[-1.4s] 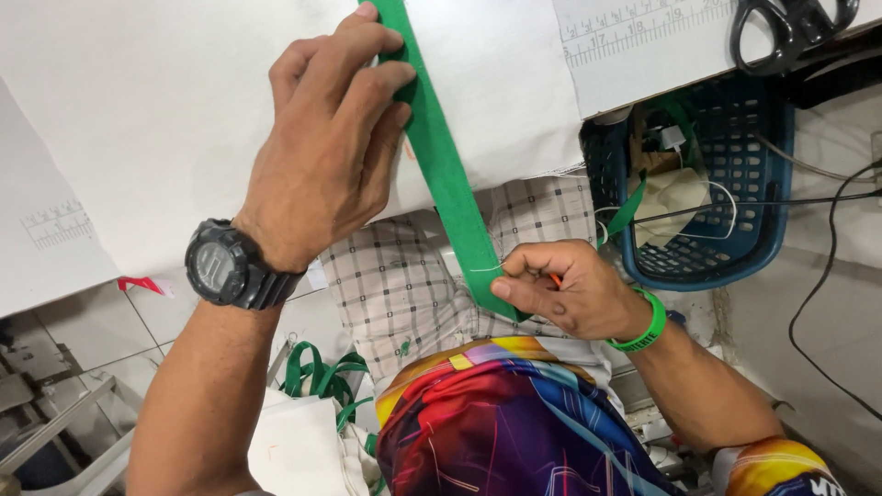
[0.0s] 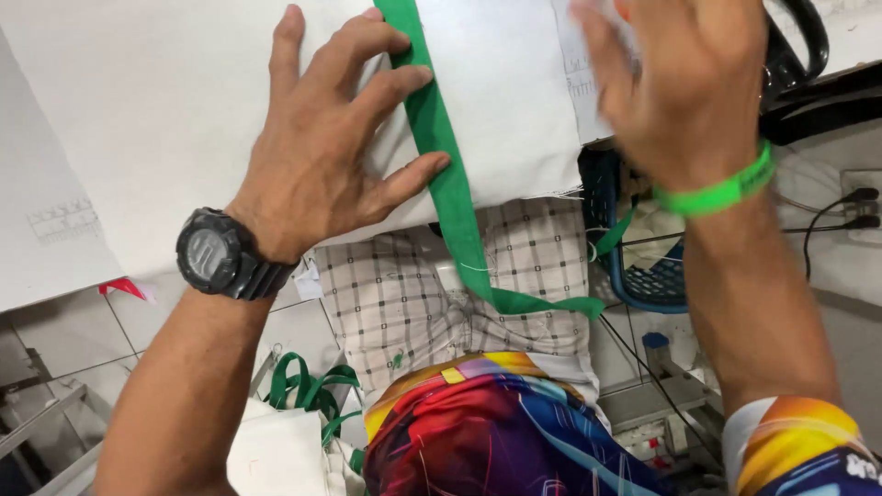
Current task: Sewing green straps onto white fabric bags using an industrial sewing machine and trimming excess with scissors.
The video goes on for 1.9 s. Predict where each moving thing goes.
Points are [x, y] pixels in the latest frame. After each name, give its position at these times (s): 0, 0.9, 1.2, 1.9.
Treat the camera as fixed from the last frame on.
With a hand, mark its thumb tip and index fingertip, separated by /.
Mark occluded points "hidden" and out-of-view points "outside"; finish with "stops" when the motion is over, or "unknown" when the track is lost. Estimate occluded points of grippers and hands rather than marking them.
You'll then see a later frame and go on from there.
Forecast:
green fabric strap: [446, 179] [427, 125] [437, 117] [432, 91]
left hand: [444, 151]/[419, 73] [442, 157]/[404, 53] [458, 150]/[416, 48] [452, 138]/[411, 25]
right hand: outside [453, 236]/[458, 168] [460, 229]/[468, 157] [448, 209]/[467, 140]

